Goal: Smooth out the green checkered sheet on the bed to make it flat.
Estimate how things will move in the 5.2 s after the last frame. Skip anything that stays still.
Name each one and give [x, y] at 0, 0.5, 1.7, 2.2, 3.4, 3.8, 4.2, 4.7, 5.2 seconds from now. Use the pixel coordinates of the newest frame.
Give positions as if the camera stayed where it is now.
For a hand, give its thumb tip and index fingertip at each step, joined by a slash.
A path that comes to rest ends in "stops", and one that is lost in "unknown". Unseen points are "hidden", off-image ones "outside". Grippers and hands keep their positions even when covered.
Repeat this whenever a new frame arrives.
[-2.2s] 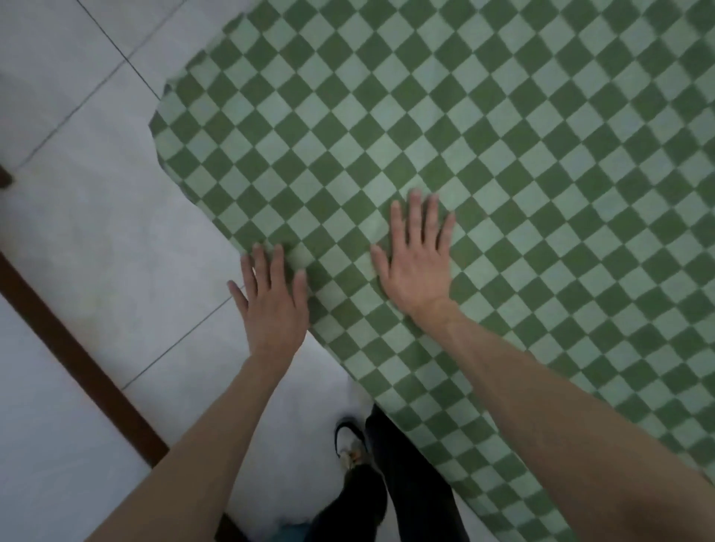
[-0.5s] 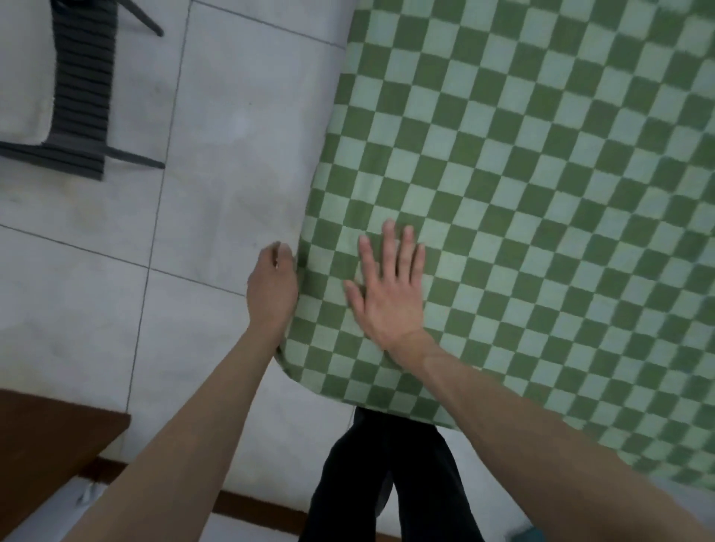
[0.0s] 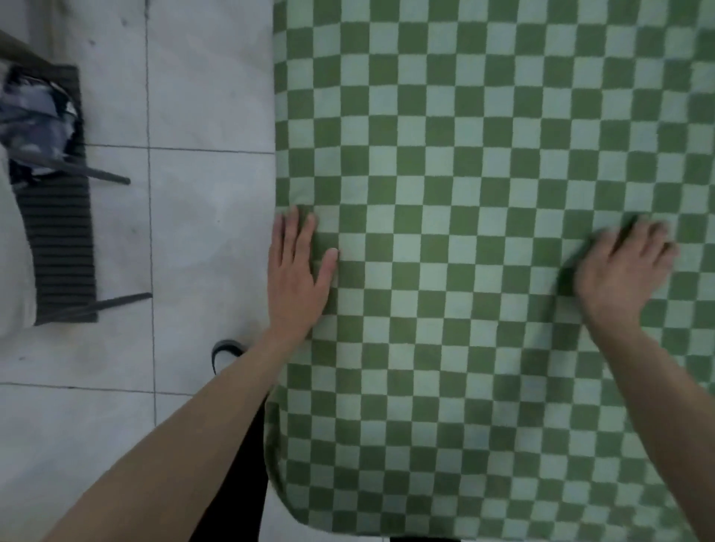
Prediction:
left hand: [330, 249]/[301, 212] [234, 90]/[252, 119] outside outside outside outside outside outside outside
right hand: [614, 230]/[649, 226] [312, 147]/[349, 117] outside outside outside outside outside outside outside

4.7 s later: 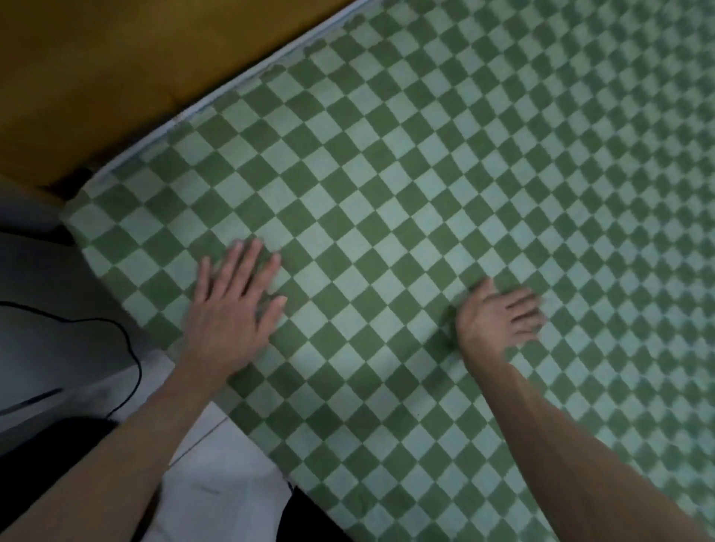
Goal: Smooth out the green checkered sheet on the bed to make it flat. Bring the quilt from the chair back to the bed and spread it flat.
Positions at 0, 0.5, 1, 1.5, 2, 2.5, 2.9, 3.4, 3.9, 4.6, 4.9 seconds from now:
left hand: [280, 297]/[270, 253] [407, 207]/[389, 163] [346, 75]/[336, 41] [332, 248]/[357, 209] [236, 303]/[276, 285] [245, 445]/[285, 413] outside outside unknown
right hand: [495, 279]/[532, 292] [497, 238]/[510, 219] [430, 60]/[467, 63] [486, 270]/[514, 280] [395, 426]/[427, 440] outside outside unknown

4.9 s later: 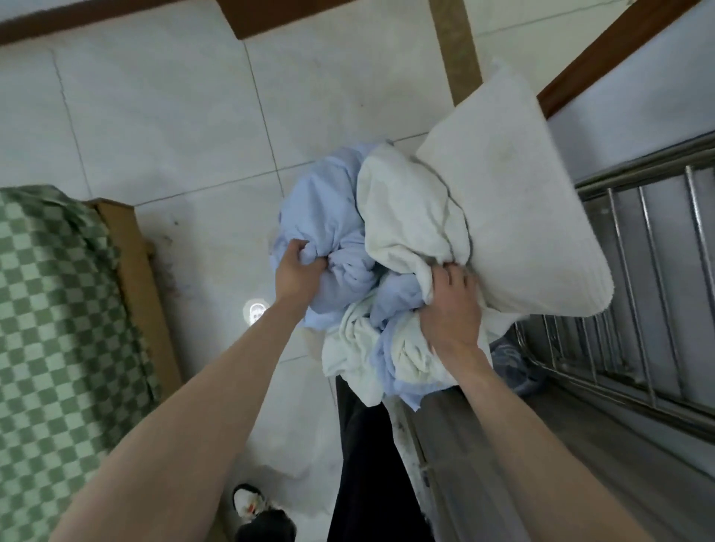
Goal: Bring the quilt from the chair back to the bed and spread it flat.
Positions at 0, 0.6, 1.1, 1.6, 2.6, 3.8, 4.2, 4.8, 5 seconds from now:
light blue and white quilt: [378, 266] [66, 462] outside outside outside outside outside outside outside
left hand: [322, 258]/[316, 258] outside outside outside outside outside unknown
right hand: [435, 298]/[437, 269] outside outside outside outside outside outside outside outside

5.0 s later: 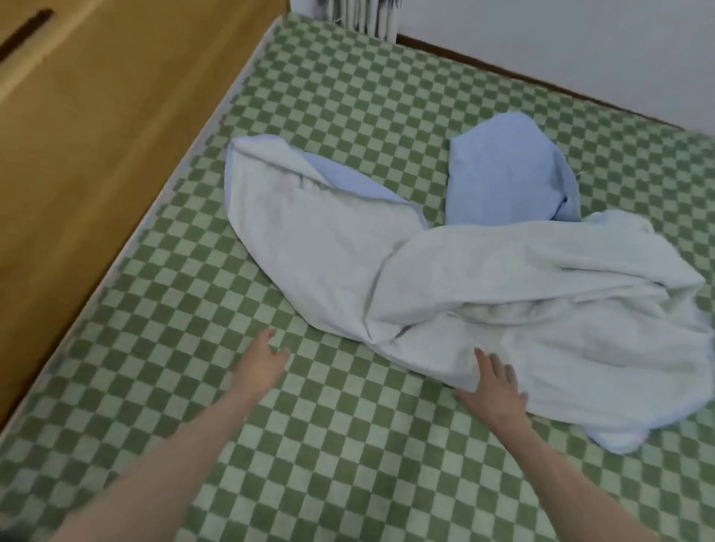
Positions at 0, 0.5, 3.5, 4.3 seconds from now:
light blue and white quilt: [469, 279] [453, 279] [434, 348] [449, 375]
left hand: [285, 347]/[273, 329] [385, 470]/[380, 460] unknown
right hand: [453, 388]/[478, 348] [476, 346]/[477, 354] [463, 498]/[448, 497] outside

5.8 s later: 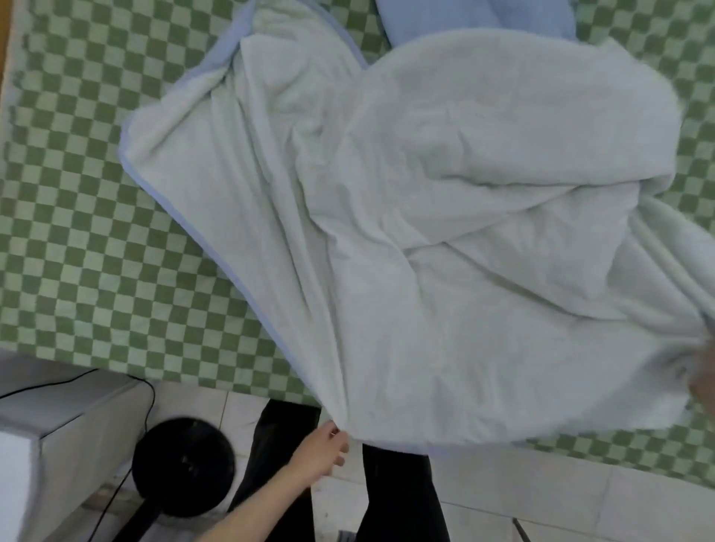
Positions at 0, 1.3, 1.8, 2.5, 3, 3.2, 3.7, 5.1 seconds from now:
light blue and white quilt: [436, 224] [415, 207] [413, 201] [383, 205] stops
left hand: [342, 433]/[345, 440] [35, 318]/[45, 323] [124, 350]/[109, 338] outside outside outside outside outside
right hand: [639, 321]/[669, 335] [296, 37]/[308, 13] [132, 223]/[146, 201] outside outside outside outside outside

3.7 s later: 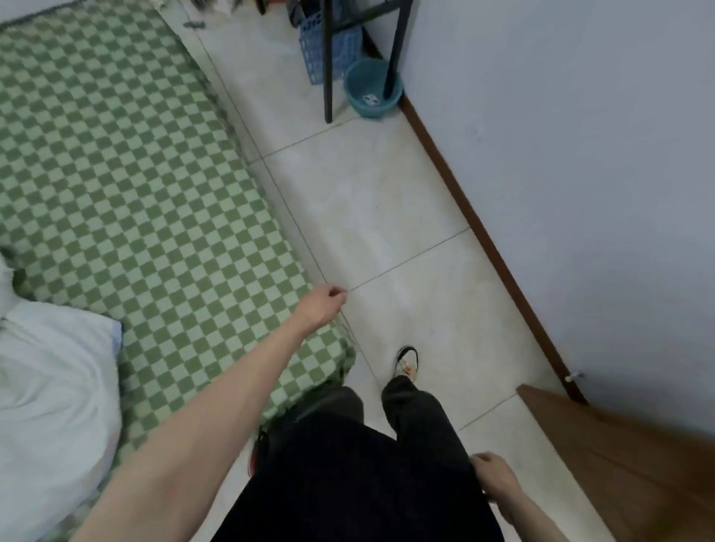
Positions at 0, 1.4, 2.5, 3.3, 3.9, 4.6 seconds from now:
left hand: [344, 297]/[344, 298] [155, 3]/[167, 14] outside outside outside outside
right hand: [474, 469]/[469, 480] outside outside outside outside outside

